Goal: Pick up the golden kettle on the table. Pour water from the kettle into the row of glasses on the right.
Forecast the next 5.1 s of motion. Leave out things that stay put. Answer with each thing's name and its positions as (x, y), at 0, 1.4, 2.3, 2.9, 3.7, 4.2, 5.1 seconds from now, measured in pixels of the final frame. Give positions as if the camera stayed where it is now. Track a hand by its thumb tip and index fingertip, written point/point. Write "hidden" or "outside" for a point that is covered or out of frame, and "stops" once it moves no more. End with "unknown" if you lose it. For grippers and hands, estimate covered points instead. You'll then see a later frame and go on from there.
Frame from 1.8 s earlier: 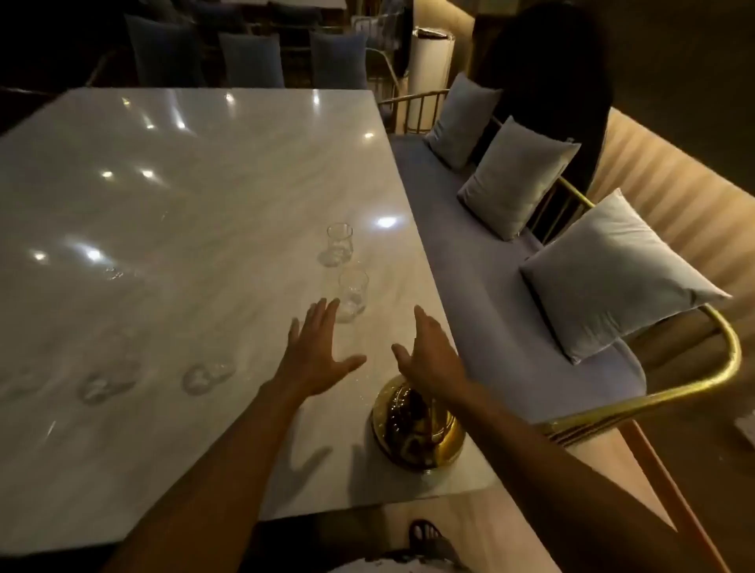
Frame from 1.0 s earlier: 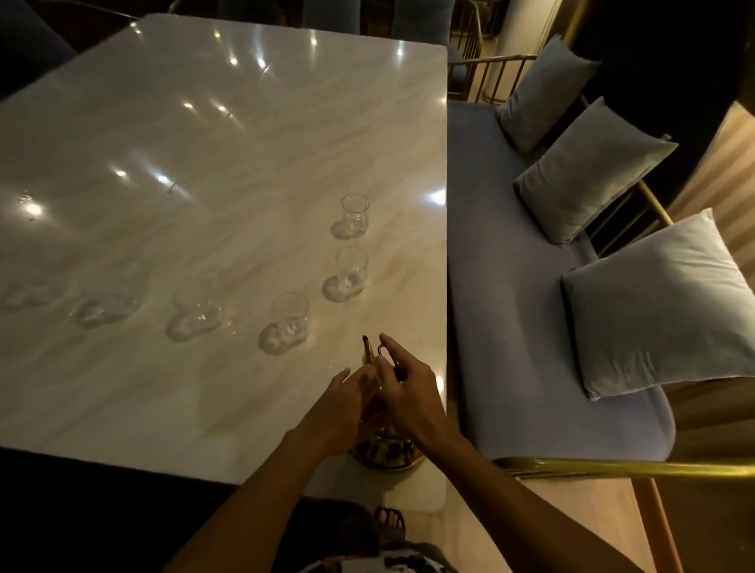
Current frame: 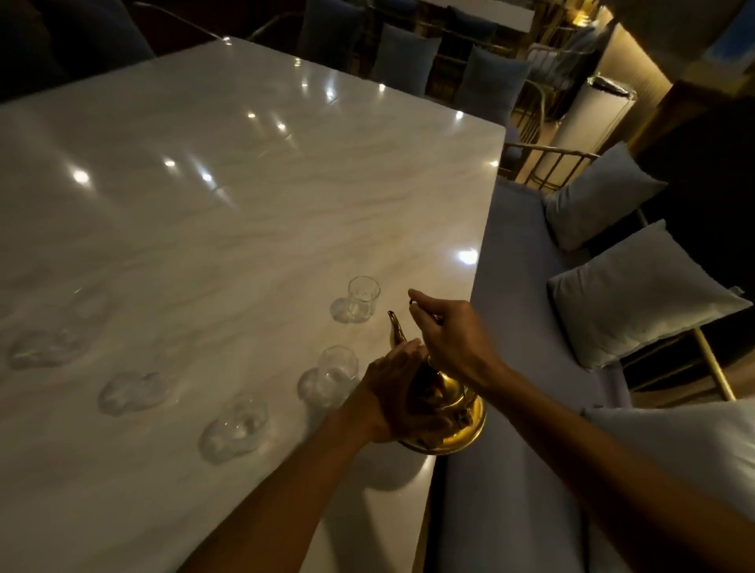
golden kettle: (439, 406) (441, 334) (440, 331) (445, 332) stops
left hand: (456, 410)/(440, 350) (443, 365)/(417, 298) (443, 361)/(417, 295) (446, 360)/(421, 296) (447, 358)/(422, 295) stops
right hand: (415, 306)/(411, 286) (391, 258)/(385, 253) (386, 255)/(381, 251) (388, 257)/(384, 253) stops

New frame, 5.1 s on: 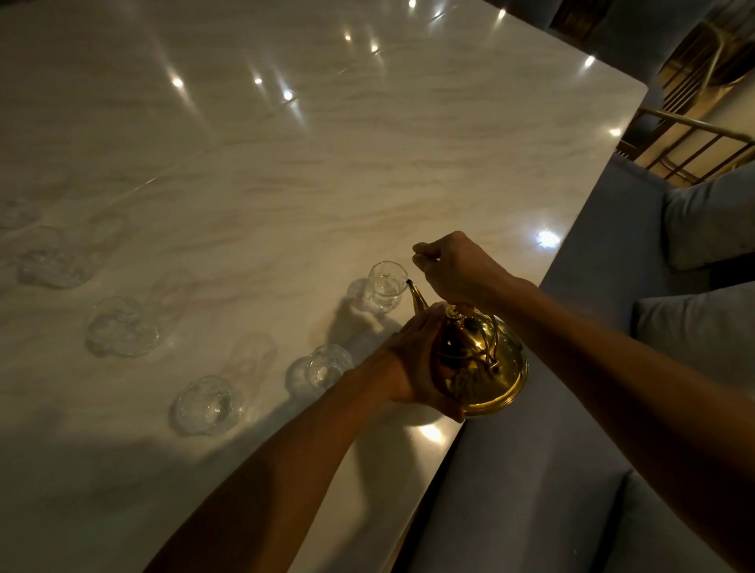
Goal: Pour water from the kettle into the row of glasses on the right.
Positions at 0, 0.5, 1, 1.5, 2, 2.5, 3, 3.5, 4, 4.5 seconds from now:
golden kettle: (477, 364) (468, 366) (456, 398) (417, 532) outside (360, 556) (365, 531) (359, 536) (353, 529) (359, 536)
left hand: (465, 408)/(455, 311) (454, 413)/(452, 311) (445, 432)/(429, 323) outside/(394, 415) outside/(369, 459) outside/(361, 451) outside/(361, 434) outside/(363, 451) outside/(358, 444) outside/(363, 447)
right hand: (422, 257)/(417, 248) (432, 257)/(429, 242) (449, 280)/(440, 295) (395, 423)/(410, 366) (336, 450)/(354, 395) (328, 409)/(347, 372) (327, 385)/(343, 355) (328, 379)/(338, 357) (317, 375)/(330, 352) (325, 380)/(335, 359)

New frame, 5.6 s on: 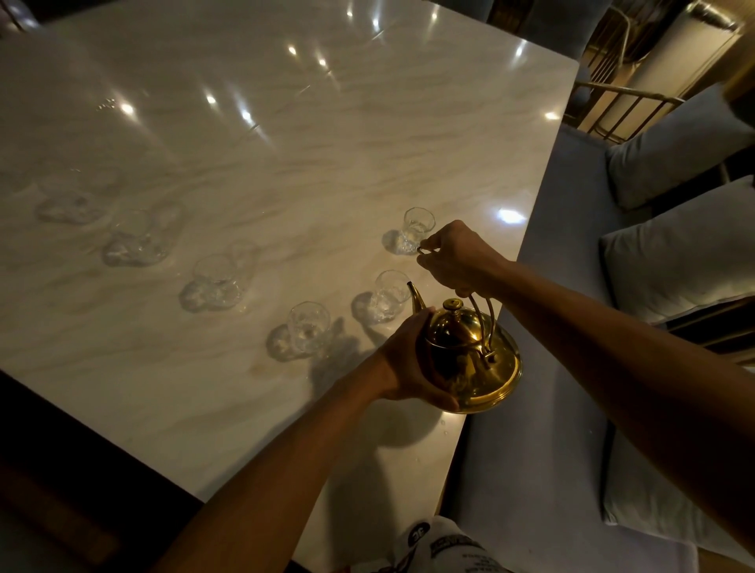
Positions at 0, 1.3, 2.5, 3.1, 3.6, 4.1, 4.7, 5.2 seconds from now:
golden kettle: (468, 359) (447, 373) (377, 403) (384, 400) (386, 405) (386, 409) (392, 411) (395, 412)
left hand: (460, 395)/(454, 314) (437, 418)/(426, 316) (374, 451)/(357, 354) (380, 448)/(362, 354) (379, 451)/(363, 358) stops
right hand: (424, 257)/(426, 260) (418, 268)/(421, 244) (309, 301)/(321, 303) (317, 300)/(331, 303) (318, 302)/(326, 305) (316, 305)/(324, 306) (323, 306)/(331, 304) (325, 305)/(335, 305)

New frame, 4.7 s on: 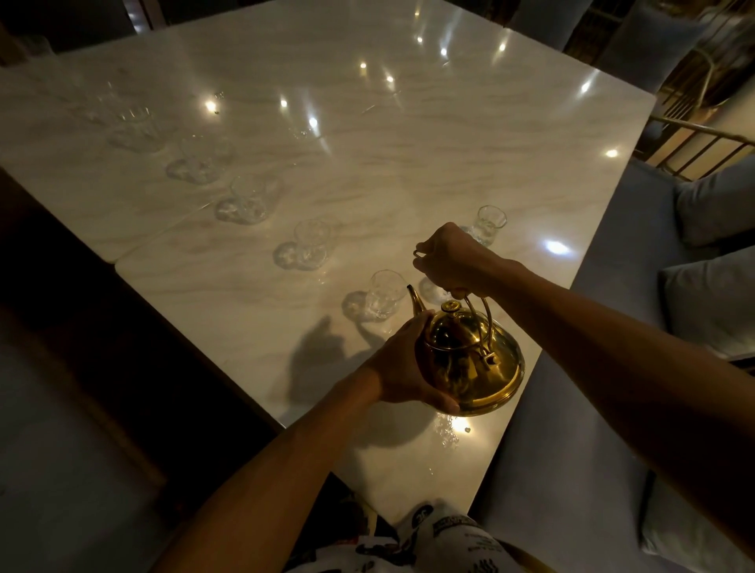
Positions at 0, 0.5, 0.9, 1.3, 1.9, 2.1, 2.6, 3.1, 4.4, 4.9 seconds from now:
golden kettle: (470, 362) (472, 363) (471, 366) (470, 361) (439, 334) (409, 324) (336, 309) (313, 291) (281, 280) (278, 283)
left hand: (457, 400)/(447, 317) (456, 399)/(450, 317) (458, 403)/(447, 322) (466, 401)/(444, 317) (434, 380)/(414, 286) (398, 370)/(394, 275) (324, 351)/(345, 262) (298, 334)/(322, 251) (253, 304)/(302, 256) (246, 303)/(300, 258)
right hand: (421, 261)/(425, 264) (424, 260)/(428, 265) (423, 267)/(428, 271) (432, 262)/(430, 258) (407, 230)/(407, 207) (377, 214)/(384, 191) (318, 196)/(333, 179) (294, 184)/(309, 168) (297, 191)/(305, 206) (299, 192)/(308, 207)

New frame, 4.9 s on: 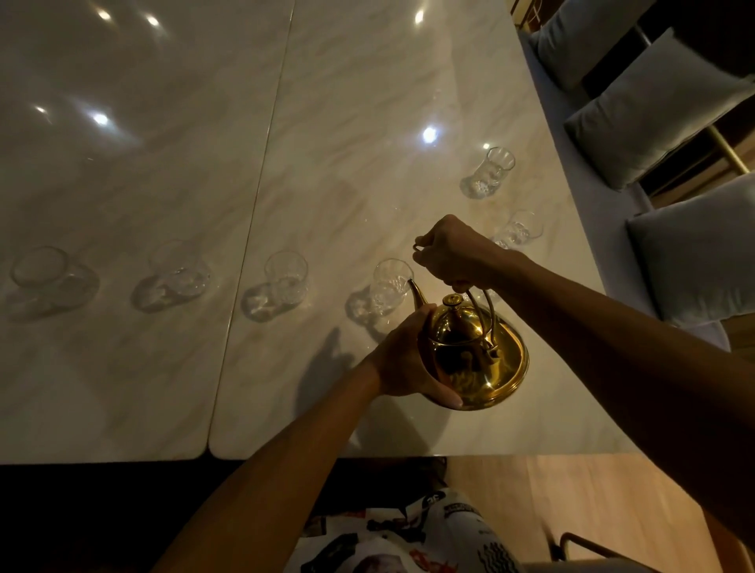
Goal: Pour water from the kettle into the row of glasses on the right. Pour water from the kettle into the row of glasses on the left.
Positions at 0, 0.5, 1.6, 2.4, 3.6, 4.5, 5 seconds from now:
golden kettle: (473, 354) (472, 356) (479, 365) (467, 367) (344, 363) (315, 361) (316, 359)
left hand: (455, 393)/(452, 316) (456, 396)/(454, 317) (460, 405)/(458, 322) (461, 414)/(455, 319) (331, 405)/(333, 312) (289, 406)/(314, 319) (287, 400)/(313, 318)
right hand: (417, 252)/(421, 261) (424, 255)/(427, 262) (425, 261)/(429, 267) (440, 260)/(441, 243) (297, 254)/(306, 239) (277, 250)/(292, 260) (277, 250)/(291, 262)

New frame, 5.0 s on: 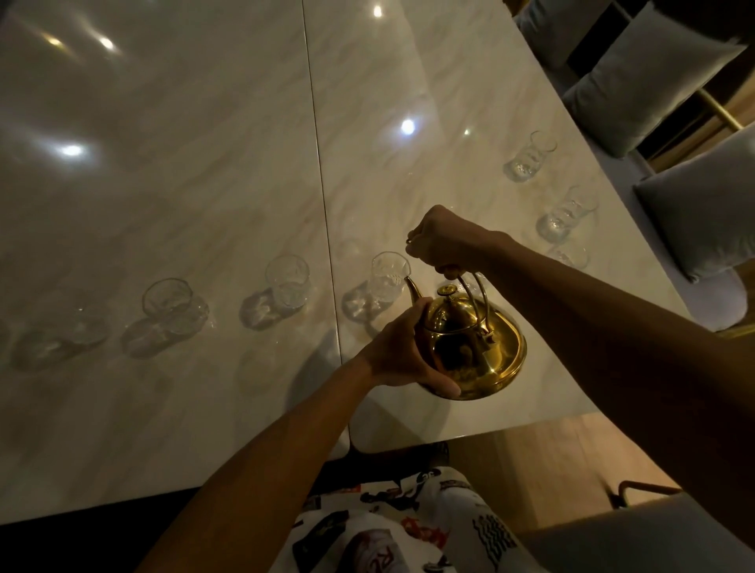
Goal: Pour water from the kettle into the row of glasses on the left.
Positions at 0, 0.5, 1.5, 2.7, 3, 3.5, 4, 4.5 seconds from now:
golden kettle: (470, 344) (476, 346) (480, 349) (472, 348) (463, 347) (386, 360) (342, 367) (328, 359)
left hand: (457, 384)/(448, 308) (464, 384)/(455, 309) (465, 387)/(457, 307) (460, 388)/(457, 296) (448, 389)/(432, 299) (380, 406)/(364, 308) (328, 411)/(328, 317) (311, 405)/(318, 313)
right hand: (413, 250)/(419, 259) (416, 250)/(421, 260) (416, 248)/(423, 259) (430, 240)/(426, 223) (421, 245)/(414, 221) (333, 256)/(333, 227) (285, 257)/(290, 255) (276, 252)/(286, 266)

